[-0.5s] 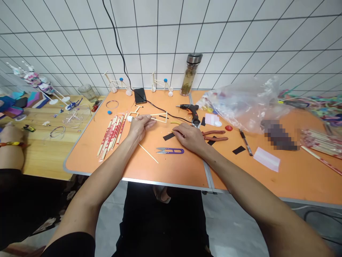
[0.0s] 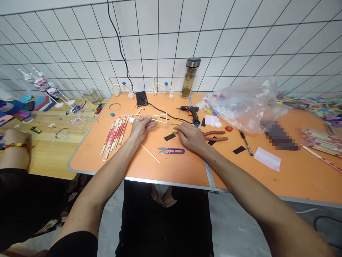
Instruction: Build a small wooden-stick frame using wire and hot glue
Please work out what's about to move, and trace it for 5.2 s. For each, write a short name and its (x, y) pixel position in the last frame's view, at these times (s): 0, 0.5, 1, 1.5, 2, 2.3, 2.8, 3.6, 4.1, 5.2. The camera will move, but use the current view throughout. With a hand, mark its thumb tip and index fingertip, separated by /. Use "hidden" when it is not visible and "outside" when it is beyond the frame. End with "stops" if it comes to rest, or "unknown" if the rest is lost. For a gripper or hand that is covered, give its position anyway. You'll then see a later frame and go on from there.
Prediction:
long thin wooden stick: (150, 153) (150, 153) (150, 153) (150, 153) (150, 153) (150, 153) (150, 153) (147, 156) (151, 151) (169, 121)
right hand: (180, 130)/(174, 131) (183, 136)/(177, 140) (183, 135)/(178, 139) (184, 135)/(179, 138) (184, 135)/(178, 138) (184, 134)/(178, 139) (156, 151)/(153, 152) (156, 158)/(150, 156) (164, 158)/(160, 157) (174, 132)/(175, 130)

